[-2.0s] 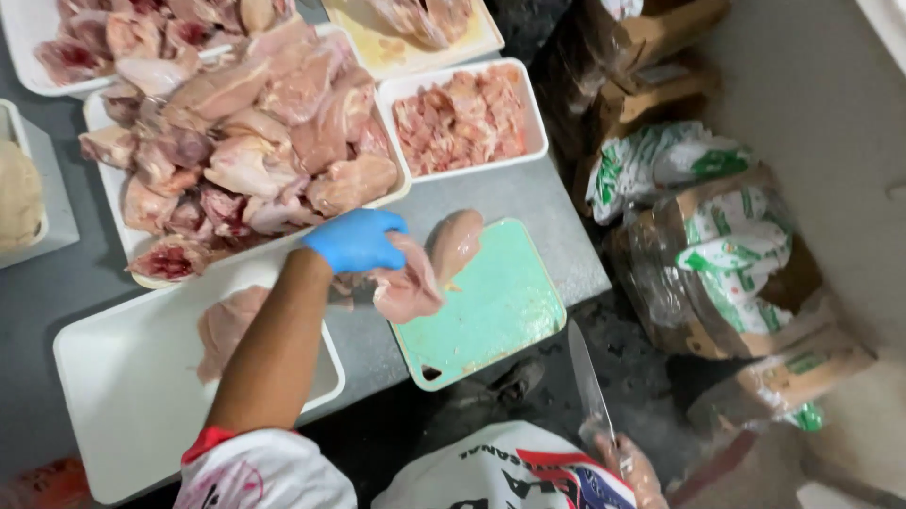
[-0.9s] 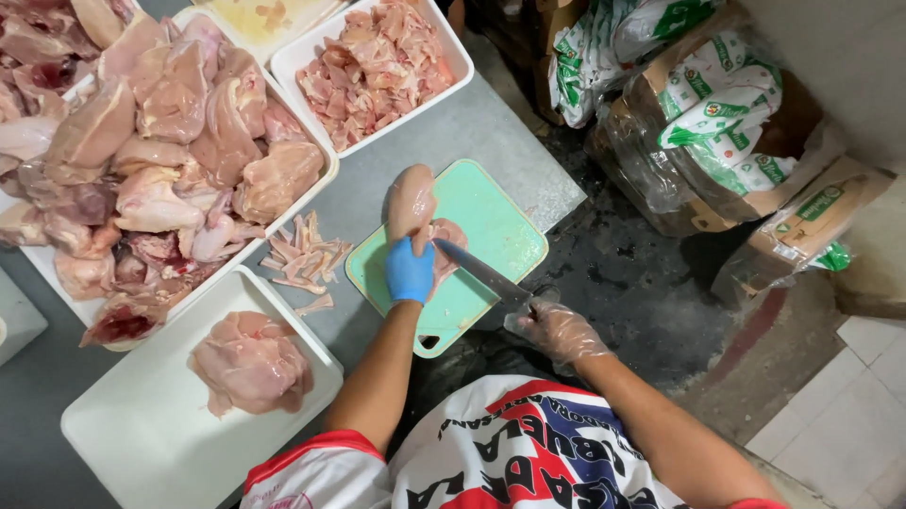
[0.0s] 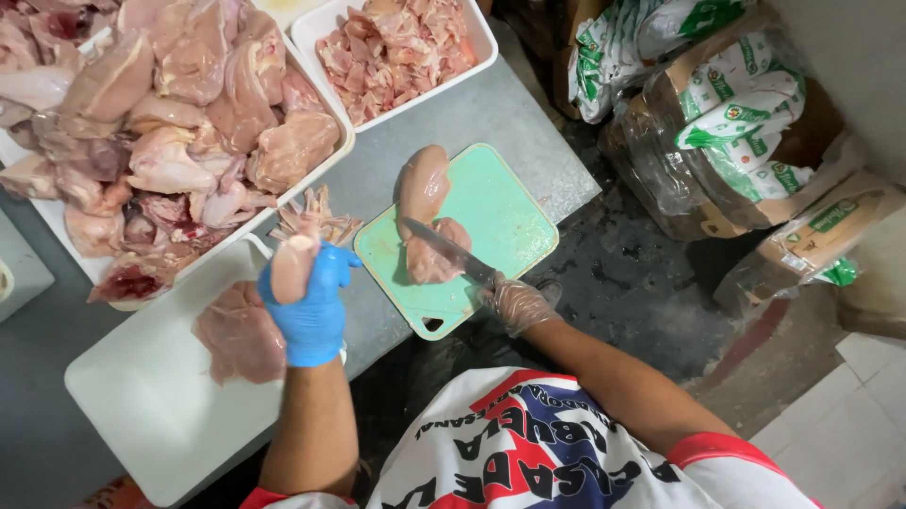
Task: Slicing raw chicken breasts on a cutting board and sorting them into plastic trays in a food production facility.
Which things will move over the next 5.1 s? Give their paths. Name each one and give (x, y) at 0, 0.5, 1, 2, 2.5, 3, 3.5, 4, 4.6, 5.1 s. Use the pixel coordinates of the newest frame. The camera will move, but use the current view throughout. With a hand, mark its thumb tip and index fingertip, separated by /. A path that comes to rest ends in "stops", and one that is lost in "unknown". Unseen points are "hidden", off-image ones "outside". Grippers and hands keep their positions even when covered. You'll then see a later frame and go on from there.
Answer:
large kitchen knife: (453, 252) (560, 260) (535, 252) (527, 286) (531, 306) (547, 290) (525, 263) (531, 279) (570, 300) (559, 287)
small chicken tenderloin: (293, 266) (501, 219) (503, 217) (503, 218) (497, 219) (481, 226) (493, 233) (496, 224) (538, 212) (518, 227)
left hand: (347, 246)/(342, 247) (501, 239)/(498, 205) (510, 253)/(501, 239) (510, 235)/(505, 201) (499, 234)/(494, 210) (463, 257)/(468, 259) (478, 229)/(481, 214) (483, 219)/(478, 207) (514, 223)/(523, 214) (497, 250)/(501, 237)
right hand: (466, 280)/(490, 282) (559, 317)/(570, 311) (551, 292)/(543, 302) (546, 307)/(539, 327) (555, 332)/(549, 348) (569, 328)/(566, 351) (544, 296)/(543, 318) (552, 319)/(551, 342) (584, 346)/(578, 357) (579, 330)/(574, 345)

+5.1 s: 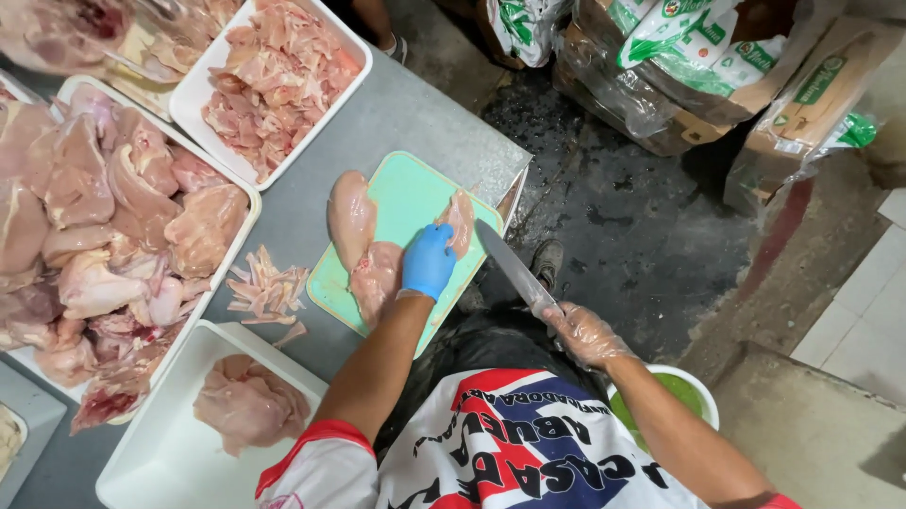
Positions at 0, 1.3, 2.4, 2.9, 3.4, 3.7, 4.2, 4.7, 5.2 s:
large kitchen knife: (515, 270) (505, 289) (543, 283) (548, 278) (510, 262) (498, 264) (465, 238) (464, 264) (453, 280)
raw chicken breast: (375, 280) (375, 280) (375, 280) (396, 275) (440, 262) (449, 258) (438, 268) stops
small chicken tenderloin: (457, 222) (450, 229) (425, 174) (410, 180) stops
left hand: (448, 249)/(449, 234) (247, 146)/(251, 117) (413, 206)/(423, 187) (421, 283)/(390, 251) (449, 298)/(432, 260) (458, 284)/(454, 246) (464, 285)/(462, 244) (461, 282)/(462, 244) (459, 278)/(464, 243)
right hand: (544, 310)/(549, 322) (538, 324)/(540, 335) (569, 329)/(568, 343) (579, 322)/(583, 331) (548, 298)/(553, 307) (532, 298)/(531, 311) (502, 266)/(502, 292) (490, 275)/(496, 296) (477, 285)/(487, 302)

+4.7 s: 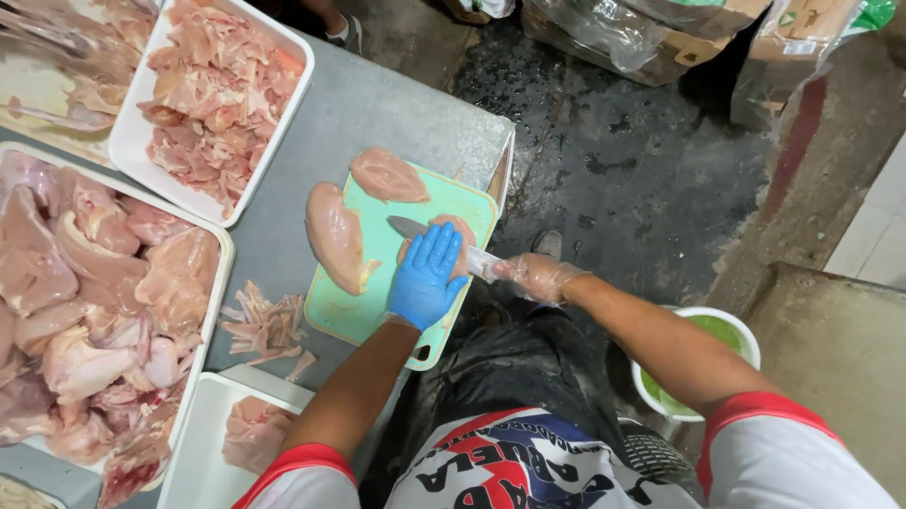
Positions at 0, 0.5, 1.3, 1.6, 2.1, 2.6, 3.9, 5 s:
large kitchen knife: (464, 256) (456, 274) (482, 360) (531, 313) (505, 256) (470, 231) (431, 278) (513, 351)
thin chicken cutlet: hidden hidden hidden (443, 248) (384, 170) stops
left hand: (465, 273)/(458, 234) (462, 269)/(459, 232) (438, 241)/(453, 218) (429, 259)/(439, 245) (457, 266)/(449, 227) (467, 277)/(460, 234) (464, 274)/(465, 236) (451, 244)/(451, 238)
right hand: (494, 264)/(505, 282) (482, 277)/(496, 289) (532, 367)/(555, 376) (575, 341)/(583, 366) (546, 287)/(556, 324) (510, 250)/(518, 276) (464, 291)/(485, 313) (555, 371)/(570, 386)

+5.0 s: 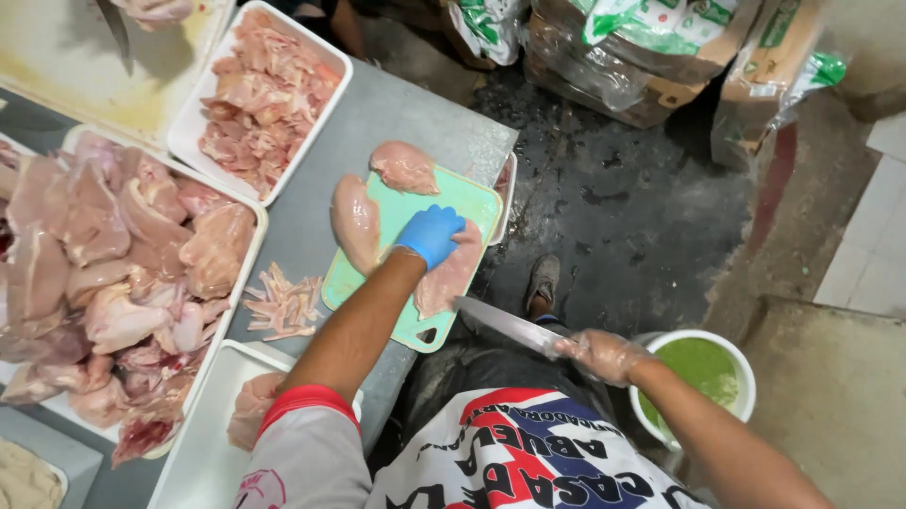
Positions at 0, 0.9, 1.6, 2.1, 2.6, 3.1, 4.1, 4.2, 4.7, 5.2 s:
large kitchen knife: (511, 325) (507, 258) (496, 244) (476, 256) (467, 268) (450, 280) (474, 342) (492, 327) (573, 313) (575, 279)
thin chicken cutlet: (463, 235) (398, 169) (398, 169) (398, 169) (398, 169) (398, 169) (398, 169) (398, 169) (398, 169) hidden
thin chicken cutlet: hidden hidden hidden hidden hidden hidden (464, 246) (466, 240) (418, 297) (406, 169)
left hand: (457, 239)/(457, 234) (470, 266)/(467, 227) (468, 270)/(470, 233) (468, 265)/(473, 233) (467, 264)/(474, 233) (470, 266)/(475, 231) (452, 245)/(470, 225) (452, 246)/(460, 230) (413, 301)/(396, 294) (428, 215)/(431, 193)
right hand: (550, 340)/(564, 361) (538, 288)/(547, 325) (518, 259)/(532, 289) (497, 266)/(512, 290) (482, 275)/(502, 300) (467, 288)/(494, 319) (507, 354)/(526, 368) (525, 348)/(542, 367) (598, 354)/(596, 387) (607, 314)/(618, 350)

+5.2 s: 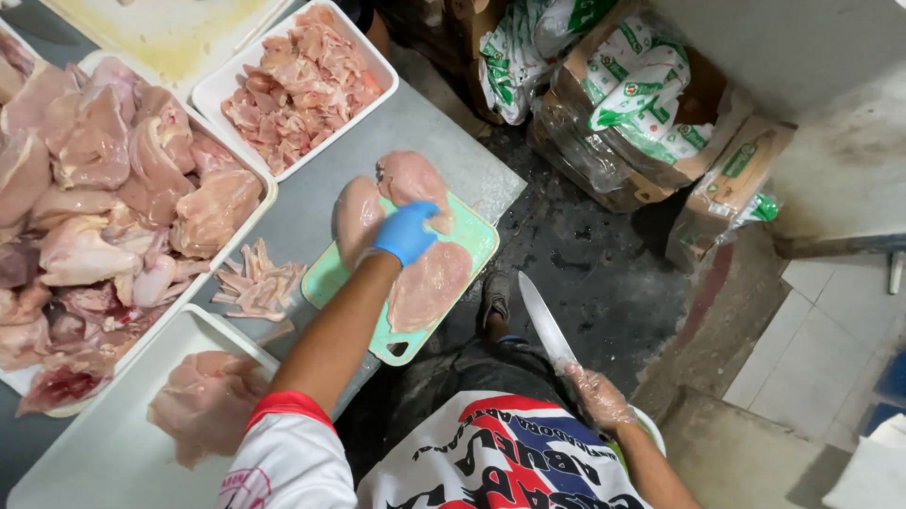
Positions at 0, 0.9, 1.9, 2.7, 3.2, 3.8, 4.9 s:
large kitchen knife: (546, 324) (580, 218) (526, 267) (480, 267) (475, 267) (460, 278) (448, 303)
raw chicken breast: (429, 286) (422, 231) (441, 262) (433, 274) stops
left hand: (427, 231)/(435, 213) (408, 206)/(403, 193) (447, 266)/(444, 238) (449, 287)/(455, 250) stops
right hand: (569, 362)/(571, 397) (616, 236)/(620, 266) (555, 295)/(558, 315) (501, 290)/(504, 314) (500, 285)/(500, 312) (477, 289)/(483, 321) (463, 310)/(472, 345)

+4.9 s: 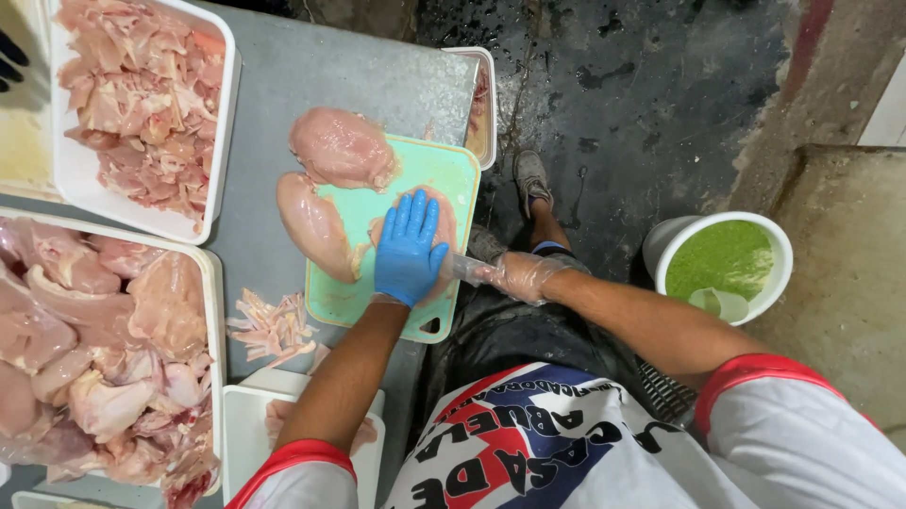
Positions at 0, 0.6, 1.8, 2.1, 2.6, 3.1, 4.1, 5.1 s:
large kitchen knife: (456, 266) (462, 291) (483, 292) (438, 279) (464, 338) (459, 343) (590, 221) (600, 16)
raw chicken breast: (422, 240) (422, 240) (422, 240) (422, 240) (422, 240) (422, 240) (431, 247) (378, 144)
long chicken cutlet: hidden hidden (392, 254) (358, 282) (350, 300) (341, 327) (352, 145) hidden
left hand: (447, 238)/(436, 201) (448, 240)/(437, 200) (364, 231)/(344, 229) (310, 273)/(301, 275) (307, 294)/(297, 295) (296, 321)/(282, 323) (421, 209)/(439, 178) (364, 130)/(321, 124)
right hand: (473, 270)/(505, 295) (491, 302)/(521, 322) (524, 324)/(544, 325) (479, 309)/(502, 315) (500, 364)/(523, 348) (493, 365)/(521, 348) (629, 270)/(650, 250) (663, 47)/(684, 41)

